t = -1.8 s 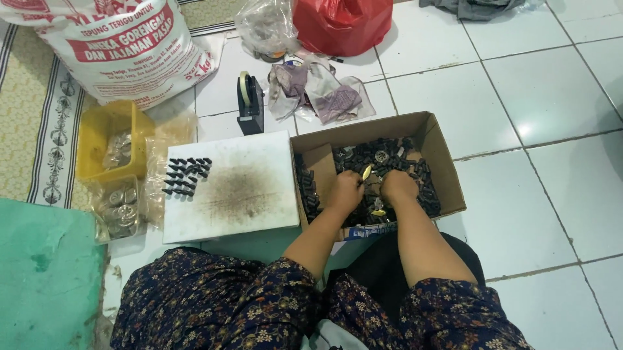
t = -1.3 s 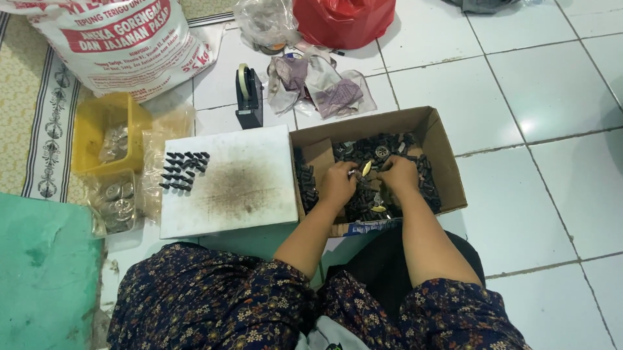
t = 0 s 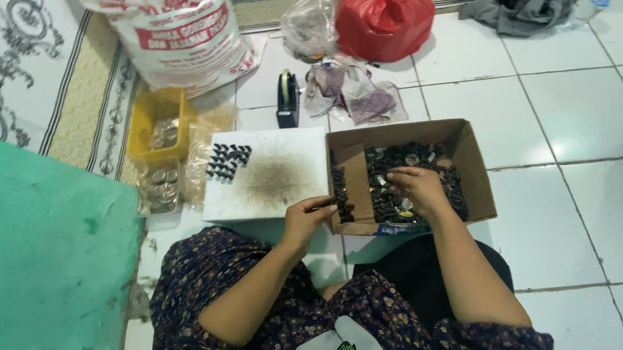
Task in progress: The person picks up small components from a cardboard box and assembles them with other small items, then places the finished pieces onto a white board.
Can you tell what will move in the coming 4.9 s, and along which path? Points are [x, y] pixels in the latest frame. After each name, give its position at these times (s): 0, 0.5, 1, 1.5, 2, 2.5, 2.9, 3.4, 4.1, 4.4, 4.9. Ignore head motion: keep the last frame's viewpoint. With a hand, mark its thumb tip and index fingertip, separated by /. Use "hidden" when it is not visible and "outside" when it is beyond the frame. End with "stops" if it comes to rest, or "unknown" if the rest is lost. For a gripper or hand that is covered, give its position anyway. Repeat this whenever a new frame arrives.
small black plastic piece: [389, 175] [319, 202] [319, 204] [321, 207] [318, 206] [311, 202] [271, 186] [251, 173] [250, 166] [253, 165] hidden
left hand: [337, 209]/[330, 198] [322, 211]/[315, 201] [319, 212]/[314, 202] [320, 215]/[316, 205] [317, 213]/[313, 203] [312, 209]/[306, 199] [269, 192]/[266, 185] [249, 193]/[247, 185] [251, 186]/[249, 179] [255, 183]/[253, 177] [335, 200]/[335, 192]
right hand: [388, 176]/[391, 173] [324, 204]/[325, 197] [325, 205]/[326, 201] [327, 209]/[327, 204] [320, 205]/[324, 203] [310, 204]/[314, 199] [274, 194]/[277, 184] [254, 176]/[254, 172] [255, 169]/[253, 165] [259, 171]/[256, 165] [356, 178]/[356, 169]

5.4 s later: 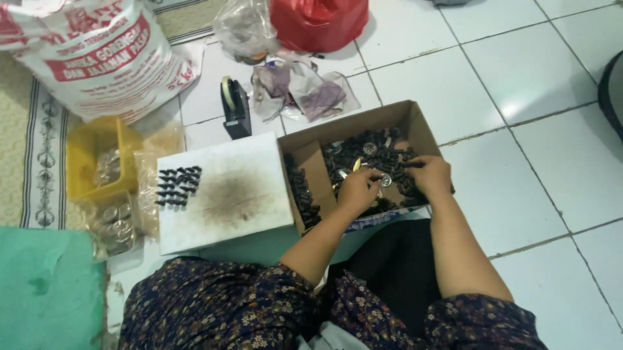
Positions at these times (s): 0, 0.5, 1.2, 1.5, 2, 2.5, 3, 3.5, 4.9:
small black plastic piece: hidden hidden [368, 169] [367, 166] [360, 170] [359, 170] [356, 171] [359, 171] [283, 215]
left hand: [376, 183]/[380, 176] [354, 187]/[356, 174] [360, 179]/[359, 172] [352, 172]/[348, 167] [348, 171]/[345, 168] [348, 169]/[345, 169] [348, 171]/[345, 170] [347, 172]/[343, 168] [280, 214]/[282, 208]
right hand: [409, 172]/[410, 166] [409, 174]/[412, 178] [368, 182]/[367, 169] [370, 177]/[368, 164] [368, 179]/[362, 173] [367, 182]/[363, 175] [358, 181]/[362, 177] [364, 173]/[362, 170] [286, 214]/[285, 209]

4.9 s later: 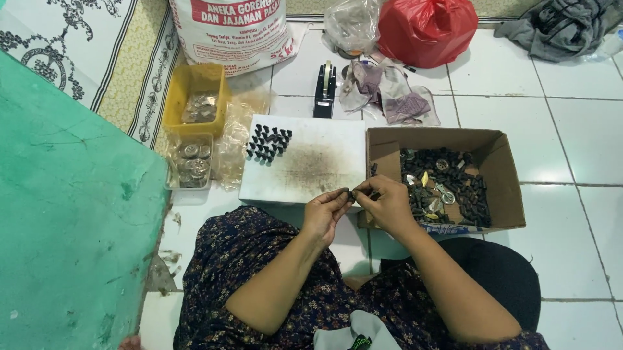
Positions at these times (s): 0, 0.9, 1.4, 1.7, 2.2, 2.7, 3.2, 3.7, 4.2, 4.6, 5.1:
small black plastic piece: [350, 195] [348, 195] [325, 184] [301, 175] [280, 156] [279, 154] hidden hidden hidden hidden hidden
left hand: [345, 195]/[344, 191] [345, 195]/[343, 192] [320, 183]/[317, 179] [299, 178]/[298, 174] [275, 173]/[274, 167] [276, 168]/[275, 162] [318, 168]/[316, 164] [418, 184]/[421, 178] [411, 190]/[412, 189] [407, 186]/[411, 181] [416, 181]/[416, 165]
right hand: [358, 194]/[359, 190] [353, 198]/[354, 192] [328, 187]/[330, 180] [305, 182]/[308, 176] [283, 159]/[283, 155] [282, 158]/[283, 154] [326, 166]/[325, 159] [454, 180]/[456, 175] [455, 185]/[451, 186] [457, 186]/[453, 190] [445, 180]/[447, 179]

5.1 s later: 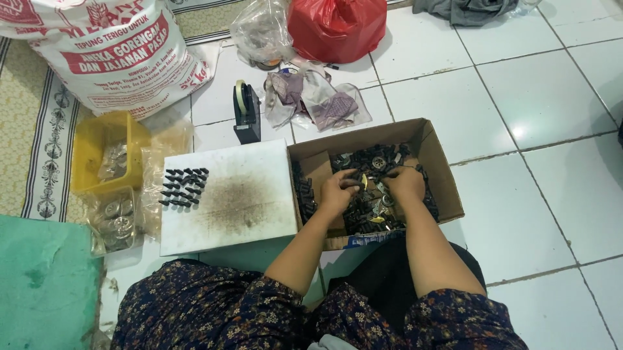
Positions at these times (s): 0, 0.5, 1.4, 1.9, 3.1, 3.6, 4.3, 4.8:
small black plastic piece: [388, 174] [362, 183] [376, 179] [335, 189] [289, 209] [283, 210] [268, 201] [262, 199]
left hand: [357, 188]/[354, 171] [362, 194]/[359, 174] [359, 193]/[352, 184] [326, 200]/[324, 193] [276, 216]/[278, 210] [271, 217]/[272, 210] [259, 208]/[260, 205] [253, 204]/[253, 204]
right hand: [389, 179]/[392, 177] [364, 186]/[368, 183] [379, 179]/[385, 173] [335, 193]/[338, 183] [284, 217]/[283, 209] [274, 216]/[275, 208] [259, 208]/[261, 202] [253, 203]/[253, 199]

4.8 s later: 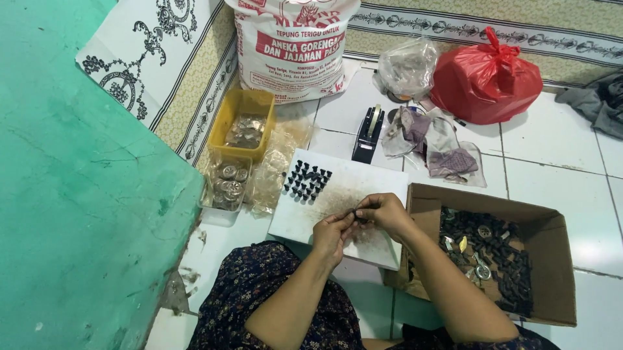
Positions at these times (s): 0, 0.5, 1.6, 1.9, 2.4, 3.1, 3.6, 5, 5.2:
small black plastic piece: [354, 212] [344, 197] [340, 172] [341, 173] [365, 175] stops
left hand: [353, 215]/[350, 215] [343, 203]/[342, 199] [347, 201]/[347, 197] [347, 200]/[347, 196] [385, 216]/[386, 209] [451, 243]/[452, 239] [460, 234]/[465, 221] [457, 235]/[449, 227] [457, 235]/[448, 227]
right hand: [357, 214]/[356, 210] [347, 203]/[349, 196] [346, 179]/[345, 171] [347, 180]/[345, 170] [477, 215]/[482, 206] [490, 249]/[488, 249] [475, 235]/[474, 232] [474, 248]/[473, 247] [476, 249]/[472, 246]

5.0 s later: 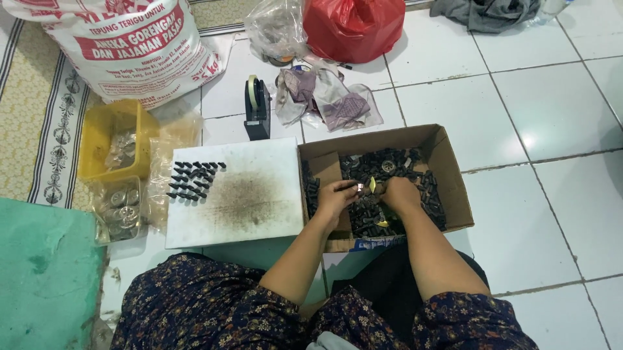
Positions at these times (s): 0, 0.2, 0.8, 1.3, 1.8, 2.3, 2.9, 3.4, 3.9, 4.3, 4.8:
small black plastic piece: hidden [384, 190] [377, 182] [362, 179] [328, 188] [307, 204] [288, 200] [260, 187] [258, 164] [254, 163] [306, 157]
left hand: [358, 189]/[353, 183] [358, 189]/[353, 183] [364, 196]/[356, 187] [350, 187]/[347, 178] [324, 199]/[322, 188] [304, 210]/[300, 200] [285, 204]/[281, 196] [257, 193]/[254, 189] [247, 195]/[249, 187] [248, 195]/[250, 188] [256, 192]/[254, 189]
right hand: [384, 194]/[385, 193] [388, 194]/[387, 192] [375, 184]/[381, 171] [362, 181]/[364, 171] [336, 196]/[333, 185] [316, 209]/[311, 197] [288, 203]/[288, 196] [262, 191]/[261, 183] [258, 170]/[257, 161] [254, 170]/[252, 159] [296, 161]/[300, 150]

